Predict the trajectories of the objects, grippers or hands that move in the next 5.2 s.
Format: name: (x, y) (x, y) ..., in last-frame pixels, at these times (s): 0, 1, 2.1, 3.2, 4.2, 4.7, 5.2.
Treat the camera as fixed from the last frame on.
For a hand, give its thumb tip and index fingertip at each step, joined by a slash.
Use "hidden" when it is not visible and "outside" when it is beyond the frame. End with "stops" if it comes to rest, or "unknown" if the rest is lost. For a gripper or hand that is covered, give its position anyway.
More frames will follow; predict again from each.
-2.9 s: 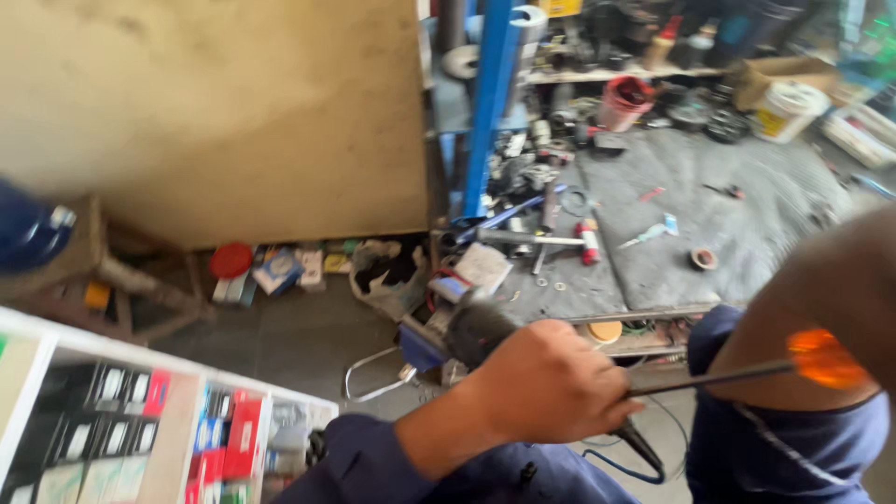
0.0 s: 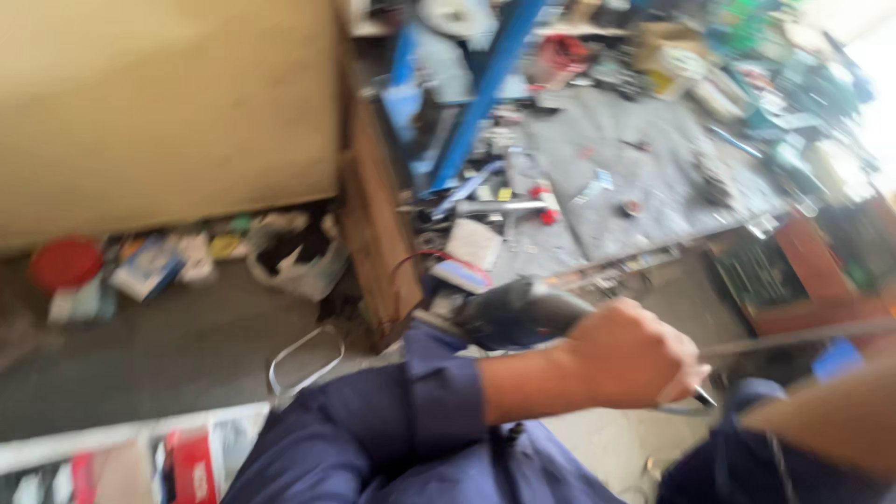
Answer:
orange-handled screwdriver: hidden (868, 331) (686, 305) (703, 291) (747, 248) (707, 204) (714, 184)
left hand: (696, 387)/(662, 369) (646, 360)/(642, 359) (680, 299)/(663, 288) (669, 290)/(651, 281) (577, 253)/(588, 250) (581, 262)/(584, 250) (581, 266)/(584, 254)

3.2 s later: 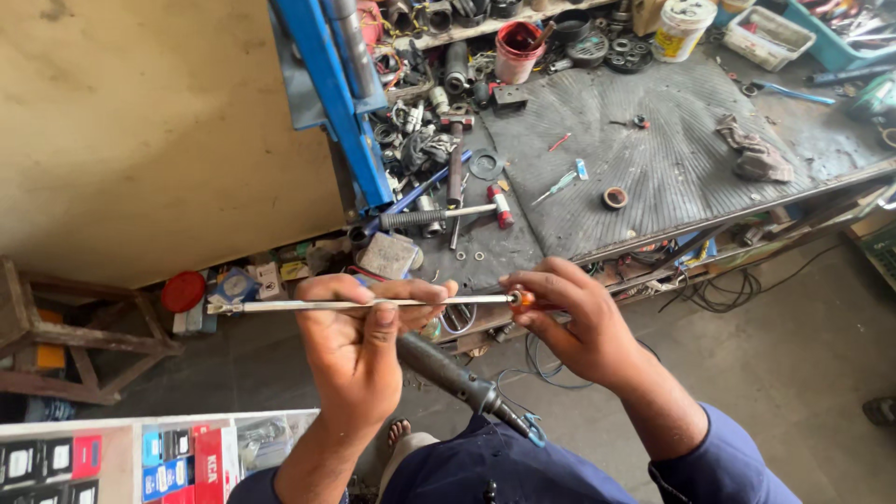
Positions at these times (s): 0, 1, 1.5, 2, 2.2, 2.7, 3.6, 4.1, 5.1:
orange-handled screwdriver: (504, 298) (455, 245) (288, 206) (171, 191) (169, 190) (165, 192) (187, 201) (203, 203) hidden
left hand: (385, 301)/(366, 292) (301, 265)/(302, 261) (312, 275)/(312, 262) (318, 279)/(319, 266) (320, 276)/(320, 262) (321, 276)/(323, 262) (324, 280)/(324, 267) (327, 285)/(332, 271) (52, 131)/(109, 213)
right hand: (517, 320)/(508, 280) (491, 211)/(512, 175) (140, 128)/(191, 42) (169, 131)/(173, 39) (163, 125)/(183, 70) (165, 143)/(185, 91) (193, 166)/(199, 74) (213, 195)/(213, 43) (412, 454)/(419, 426)

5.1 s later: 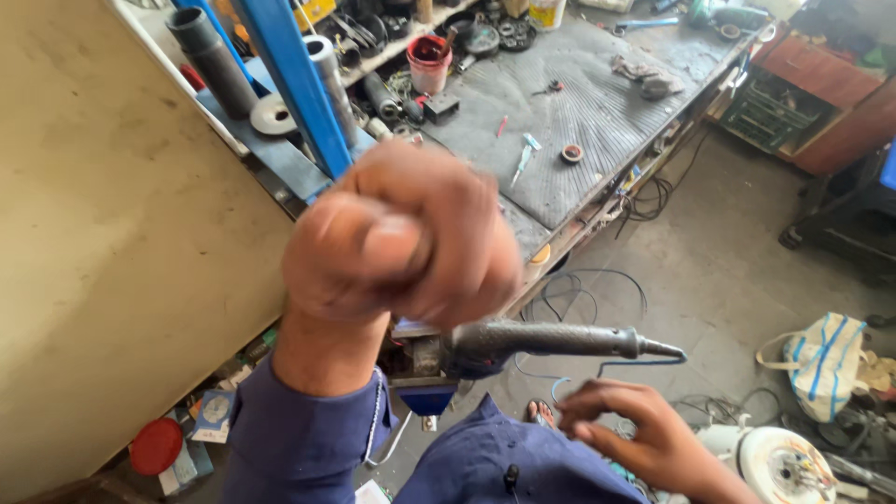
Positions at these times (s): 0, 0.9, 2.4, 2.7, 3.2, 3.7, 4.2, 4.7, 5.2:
orange-handled screwdriver: hidden (457, 258) hidden (498, 257) (460, 266) (471, 257) (484, 248) (448, 213) (407, 243)
left hand: (432, 196)/(445, 270) (416, 175)/(429, 227) (469, 87)/(503, 139) (495, 141)/(490, 227) (395, 141)/(394, 228) (483, 150)/(469, 228) (341, 147)/(372, 224) (490, 141)/(509, 108) (450, 188)/(469, 180)
right hand: (574, 431)/(562, 405) (485, 380)/(461, 318) (478, 378)/(456, 322) (482, 376)/(452, 315) (480, 377)/(446, 308) (484, 376)/(450, 315) (483, 379)/(448, 312) (485, 373)/(457, 326) (548, 444)/(531, 419)

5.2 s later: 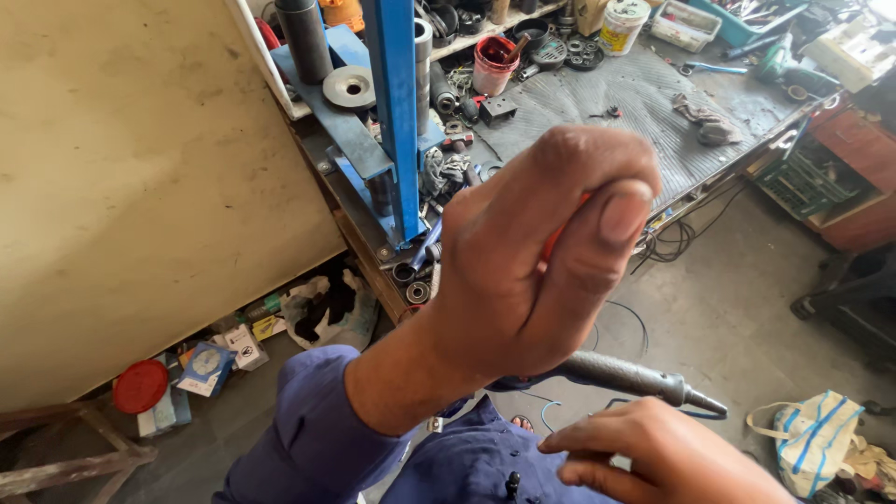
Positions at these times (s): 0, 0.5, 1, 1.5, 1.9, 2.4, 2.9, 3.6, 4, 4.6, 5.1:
orange-handled screwdriver: (552, 246) (573, 248) (561, 247) (546, 246) (532, 246) (561, 262) hidden hidden hidden hidden hidden
left hand: (625, 202)/(630, 198) (649, 203)/(662, 203) (633, 235)/(655, 247) (622, 209)/(616, 249) (669, 78)/(660, 184) (781, 105)/(703, 222) (703, 172)/(640, 253) (745, 75)/(714, 188) (746, 189)/(655, 257) (746, 95)/(733, 88) (828, 209)/(681, 287)
right hand: (575, 466)/(558, 438) (528, 340)/(528, 301) (521, 346)/(519, 329) (523, 359)/(519, 353) (511, 339)/(504, 317) (503, 345)/(504, 323) (513, 356)/(500, 333) (503, 337)/(501, 321) (514, 350)/(512, 338) (503, 335)/(507, 322) (504, 348)/(503, 329)

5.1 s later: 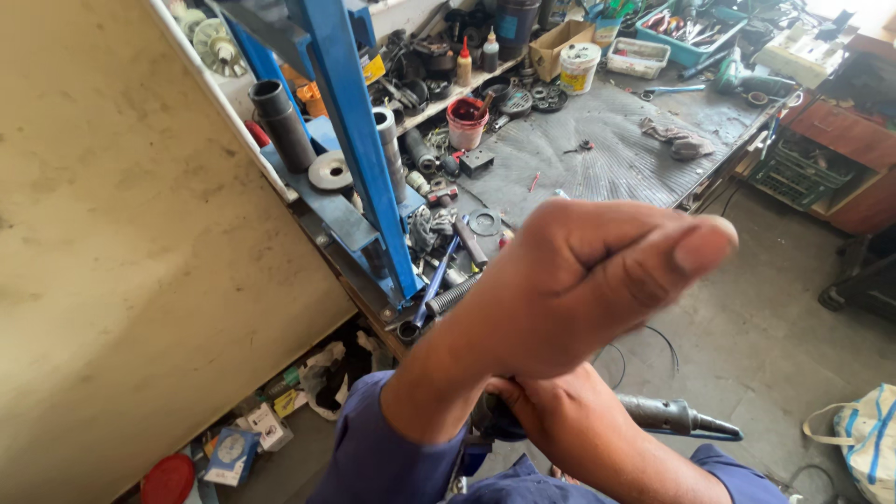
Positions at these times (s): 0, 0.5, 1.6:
orange-handled screwdriver: hidden (574, 206) (606, 225)
left hand: (692, 259)/(617, 329) (548, 213)/(579, 177) (479, 377)/(504, 370)
right hand: (503, 396)/(500, 377) (513, 369)/(510, 355) (643, 267)/(640, 254)

